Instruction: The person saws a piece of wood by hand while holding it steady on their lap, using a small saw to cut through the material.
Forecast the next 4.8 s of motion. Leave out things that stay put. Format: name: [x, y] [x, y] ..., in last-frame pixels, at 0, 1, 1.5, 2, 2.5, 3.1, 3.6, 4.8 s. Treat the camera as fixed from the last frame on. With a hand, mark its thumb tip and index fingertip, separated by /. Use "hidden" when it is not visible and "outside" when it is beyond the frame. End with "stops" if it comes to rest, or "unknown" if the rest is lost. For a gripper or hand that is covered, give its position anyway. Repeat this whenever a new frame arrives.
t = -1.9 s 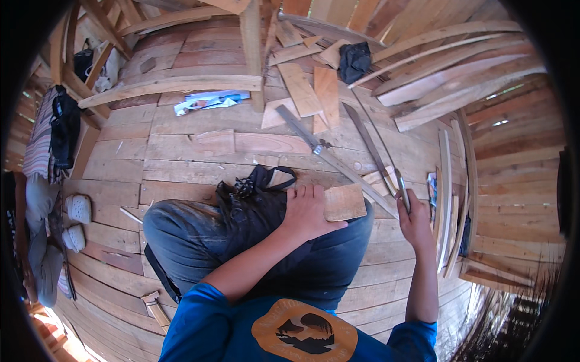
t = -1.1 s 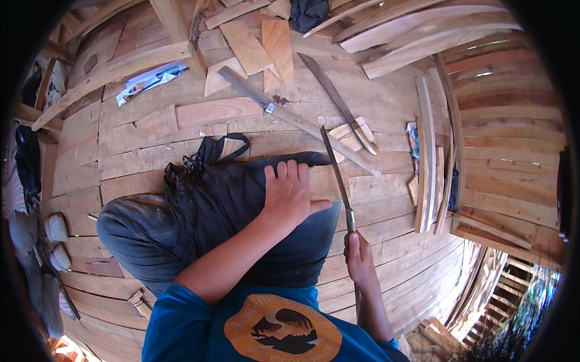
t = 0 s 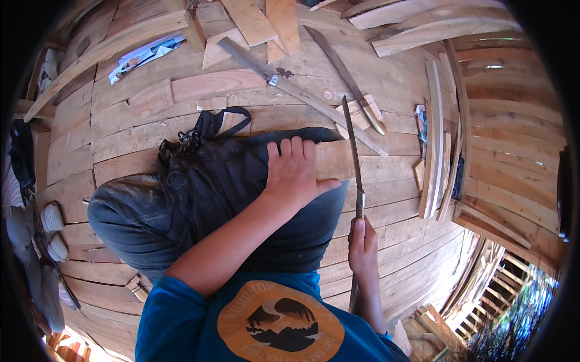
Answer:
right hand: [359, 217]/[351, 232] [355, 214]/[350, 226] [358, 217]/[353, 228] [358, 214]/[351, 229] [356, 215]/[348, 231] [358, 216]/[349, 231] [365, 227]/[359, 236] [363, 221]/[370, 214]

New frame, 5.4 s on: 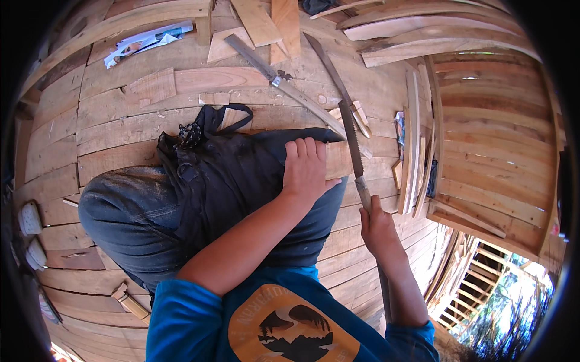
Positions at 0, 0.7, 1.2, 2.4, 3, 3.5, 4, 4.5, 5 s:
small rectangular wooden board: [336, 160] [334, 157] [326, 154] [336, 157] [336, 157] [338, 158] [335, 153] [331, 153] [322, 156]
long-handled pull saw: [362, 186] [358, 190] [352, 177] [365, 191] [366, 201] [365, 203] [362, 203] [365, 195] [350, 199]
left hand: [334, 177]/[312, 148] [334, 176]/[311, 146] [329, 175]/[306, 145] [335, 176]/[313, 148] [334, 175]/[313, 146] [333, 174]/[313, 147] [332, 171]/[311, 145] [331, 175]/[308, 146] [306, 164]/[277, 158]
right hand: [361, 210]/[369, 207] [360, 215]/[367, 208] [353, 209]/[362, 202] [364, 218]/[371, 208] [364, 226]/[371, 214] [360, 228]/[367, 214] [356, 227]/[362, 220] [358, 211]/[357, 216] [344, 208]/[346, 209]

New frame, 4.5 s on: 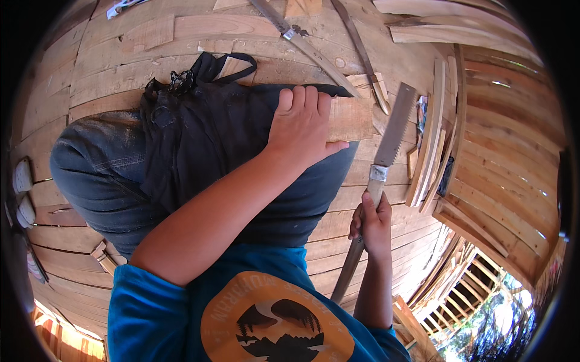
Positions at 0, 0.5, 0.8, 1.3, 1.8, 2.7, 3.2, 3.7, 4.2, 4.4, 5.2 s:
small rectangular wooden board: [344, 119] [334, 120] [331, 105] [147, 29] [200, 60] [178, 72] [162, 64] [164, 68] stops
long-handled pull saw: [378, 175] [359, 180] [348, 184] [363, 180] [385, 149] stops
long tapered wooden block: [204, 26] [204, 26] [204, 26] [204, 26] [204, 26] [204, 26] [204, 26] [199, 32] [178, 32] [182, 29] [160, 28]
thin pinkish wood offcut: [150, 33] [150, 33] [150, 33] [150, 33] [150, 33] [150, 33] [150, 33] [150, 33] [148, 29] [153, 27] [170, 4]
left hand: [341, 143]/[318, 104] [313, 125]/[279, 115] [302, 101]/[282, 97] [124, 50]/[113, 53] [175, 65]/[170, 62] [154, 81]/[157, 72] [138, 68]/[136, 63] [138, 65]/[135, 65] [150, 57]/[146, 48] [152, 53]/[144, 46] [134, 31]/[111, 40]
right hand: [366, 193]/[364, 199] [351, 188]/[353, 190] [340, 194]/[342, 197] [355, 186]/[363, 185] [337, 118]/[354, 106] [339, 112]/[355, 100] [339, 109]/[353, 100] [213, 50]/[215, 25] [201, 54]/[208, 26] [204, 52]/[211, 25] [195, 49]/[207, 22]

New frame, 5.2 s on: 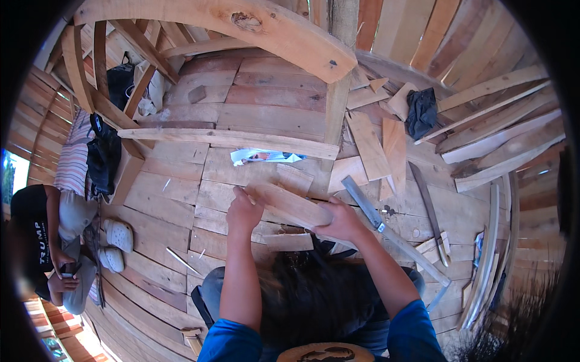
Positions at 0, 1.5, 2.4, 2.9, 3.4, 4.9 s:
long tapered wooden block: [288, 205] [287, 225] [318, 243] [336, 244] [339, 255] [328, 263]
machete: [429, 206] [429, 206] [429, 206] [420, 206] [436, 211] [319, 220]
left hand: [264, 196]/[241, 192] [276, 238]/[243, 182] [294, 308]/[253, 210] [311, 270]/[303, 215] [331, 256]/[321, 240] [286, 283]/[297, 270]
right hand: [316, 231]/[322, 203] [323, 247]/[315, 213] [415, 237]/[425, 225] [430, 252]/[435, 247] [443, 271]/[427, 285] [331, 299]/[328, 305]

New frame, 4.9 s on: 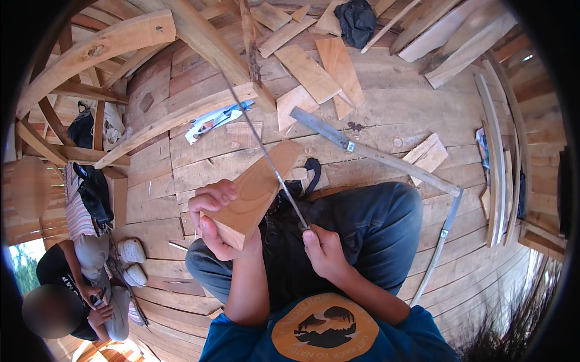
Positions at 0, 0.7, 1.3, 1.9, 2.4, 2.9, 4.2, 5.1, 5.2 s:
long tapered wooden block: [253, 193] [185, 237] [158, 238] [240, 198] [316, 207] [421, 222] [377, 215] [374, 221] [372, 221]
machete: [267, 158] [161, 211] [179, 192] [285, 154] [344, 184] [423, 194] [382, 161] [389, 174] [392, 177]
left hand: [203, 223]/[217, 208] [135, 288]/[149, 262] [131, 256]/[156, 236] [176, 186]/[238, 185] [215, 164]/[278, 174] [390, 184]/[428, 197] [322, 219]/[346, 209] [320, 226]/[341, 216] [316, 225]/[338, 215]
right hand: [302, 236]/[307, 244] [257, 253]/[273, 253] [252, 244]/[273, 255] [326, 257]/[319, 271] [345, 261]/[330, 259] [399, 260]/[388, 258] [376, 266]/[370, 269] [380, 264]/[374, 272] [380, 266]/[373, 275]

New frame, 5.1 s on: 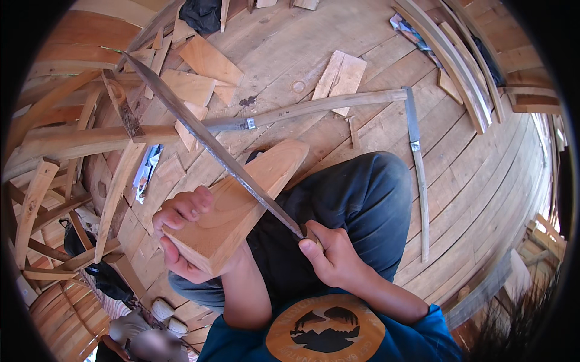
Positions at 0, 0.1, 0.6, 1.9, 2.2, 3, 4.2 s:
long tapered wooden block: [236, 206] [235, 207] hidden [237, 218] [234, 218] [238, 210] [221, 214]
machete: [217, 152] [217, 153] [196, 177] [254, 149] [256, 145] [227, 157] [220, 169]
right hand: [298, 239]/[311, 244] [297, 243]/[310, 249] [292, 261]/[306, 257] [307, 229]/[315, 234] [308, 224]/[318, 230] [302, 232]/[311, 237] [286, 234]/[302, 237]

